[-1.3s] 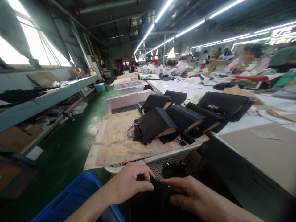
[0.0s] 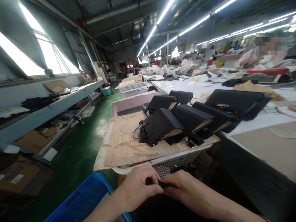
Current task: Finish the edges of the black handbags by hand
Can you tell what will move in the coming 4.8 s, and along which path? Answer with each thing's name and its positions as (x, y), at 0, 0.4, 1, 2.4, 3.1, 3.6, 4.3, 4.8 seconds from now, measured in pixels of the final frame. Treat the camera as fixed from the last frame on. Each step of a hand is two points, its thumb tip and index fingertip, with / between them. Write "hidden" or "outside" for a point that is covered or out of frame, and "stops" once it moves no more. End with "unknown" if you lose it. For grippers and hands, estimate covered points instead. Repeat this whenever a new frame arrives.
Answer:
black handbag body with fabric lining: (160, 210) (158, 203) (162, 206) (161, 207) (162, 206) (164, 210) (158, 213) (150, 207)
left hand: (162, 190)/(157, 190) (153, 186)/(148, 188) (154, 184)/(150, 189) (151, 193)/(153, 192) (152, 194)/(149, 186) (152, 201)/(147, 188) (148, 199)/(143, 187) (139, 195)/(137, 184)
right hand: (165, 190)/(167, 199) (167, 190)/(164, 198) (169, 192)/(166, 200) (160, 190)/(154, 191) (166, 187)/(157, 182) (167, 186)/(161, 187) (161, 186)/(158, 189) (162, 188)/(152, 183)

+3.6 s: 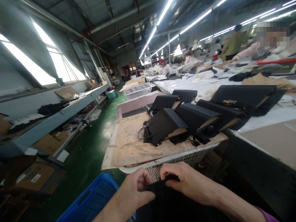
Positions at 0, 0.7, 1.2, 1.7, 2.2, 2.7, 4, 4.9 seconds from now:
black handbag body with fabric lining: (167, 206) (162, 209) (154, 204) (161, 207) (159, 205) (157, 202) (162, 212) (164, 211)
left hand: (155, 197)/(151, 185) (152, 196)/(147, 184) (144, 192)/(142, 182) (145, 192)/(147, 182) (147, 190)/(148, 182) (147, 190)/(145, 183) (149, 199)/(155, 204) (147, 196)/(150, 203)
right hand: (170, 183)/(164, 184) (164, 184)/(162, 186) (165, 185)/(156, 180) (170, 182)/(162, 183) (170, 181)/(160, 180) (157, 182)/(152, 177) (157, 193)/(150, 193) (157, 196)/(151, 197)

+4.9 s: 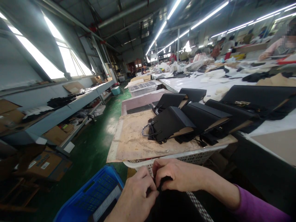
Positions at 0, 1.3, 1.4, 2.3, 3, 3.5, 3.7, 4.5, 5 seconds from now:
black handbag body with fabric lining: (170, 207) (162, 202) (162, 202) (169, 204) (170, 209) (166, 206) (168, 200) (169, 200) (162, 202)
left hand: (153, 191)/(156, 197) (150, 185)/(146, 187) (150, 185)/(145, 184) (155, 193)/(158, 195) (156, 194)/(156, 194) (153, 187)/(156, 194) (152, 183)/(153, 189) (153, 182)/(153, 187) (151, 191)/(147, 178)
right hand: (163, 191)/(158, 191) (160, 179)/(161, 181) (159, 179)/(161, 181) (166, 184)/(166, 182) (162, 193)/(159, 195) (159, 186)/(156, 192) (167, 182)/(162, 176) (166, 179)/(163, 182) (157, 182)/(153, 188)

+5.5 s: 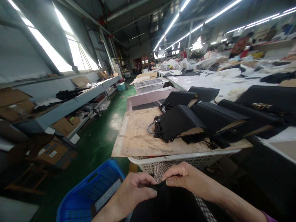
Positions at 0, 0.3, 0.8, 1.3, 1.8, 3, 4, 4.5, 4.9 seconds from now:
black handbag body with fabric lining: (168, 205) (166, 207) (158, 212) (156, 206) (157, 205) (165, 216) (172, 220) outside outside
left hand: (158, 194)/(159, 189) (157, 197)/(159, 188) (152, 200)/(151, 186) (150, 194)/(149, 186) (143, 190)/(146, 193) (151, 203)/(156, 210) (155, 211)/(157, 204) (166, 211)/(162, 210) (167, 213)/(162, 210)
right hand: (166, 183)/(162, 188) (166, 186)/(162, 188) (158, 200)/(159, 194) (151, 191)/(164, 193) (151, 188)/(161, 194) (159, 203)/(159, 204) (166, 202)/(170, 209) (170, 203)/(167, 211) (174, 206)/(172, 213)

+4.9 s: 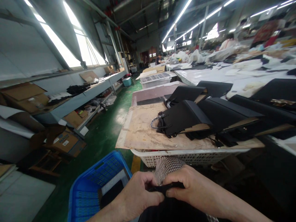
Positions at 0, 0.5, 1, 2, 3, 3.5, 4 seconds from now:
black handbag body with fabric lining: (172, 209) (173, 213) (172, 209) (159, 196) (184, 213) outside outside
left hand: (163, 199)/(159, 196) (162, 202)/(154, 198) (161, 208)/(160, 193) (152, 181)/(152, 182) (181, 175)/(185, 178) (201, 186)/(199, 191) (236, 219)/outside
right hand: (170, 194)/(168, 200) (160, 193)/(161, 195) (162, 186)/(162, 190) (162, 179)/(160, 189) (187, 178)/(187, 189) outside outside

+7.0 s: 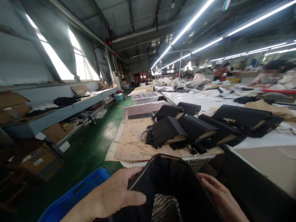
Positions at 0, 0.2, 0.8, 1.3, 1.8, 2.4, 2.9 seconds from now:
black handbag body with fabric lining: (167, 192) (177, 193) (160, 181) (147, 182) (146, 184) (149, 182) (149, 183)
left hand: (145, 200)/(152, 182) (154, 206)/(161, 187) (135, 203)/(142, 190) (124, 203)/(129, 184) (122, 192)/(123, 189) (121, 190)/(126, 186) (121, 187)/(124, 197)
right hand: (199, 172)/(194, 172) (189, 168)/(184, 166) (155, 170)/(154, 169) (150, 164)/(155, 165) (152, 165)/(158, 167) (150, 160)/(155, 163) (150, 162)/(155, 165)

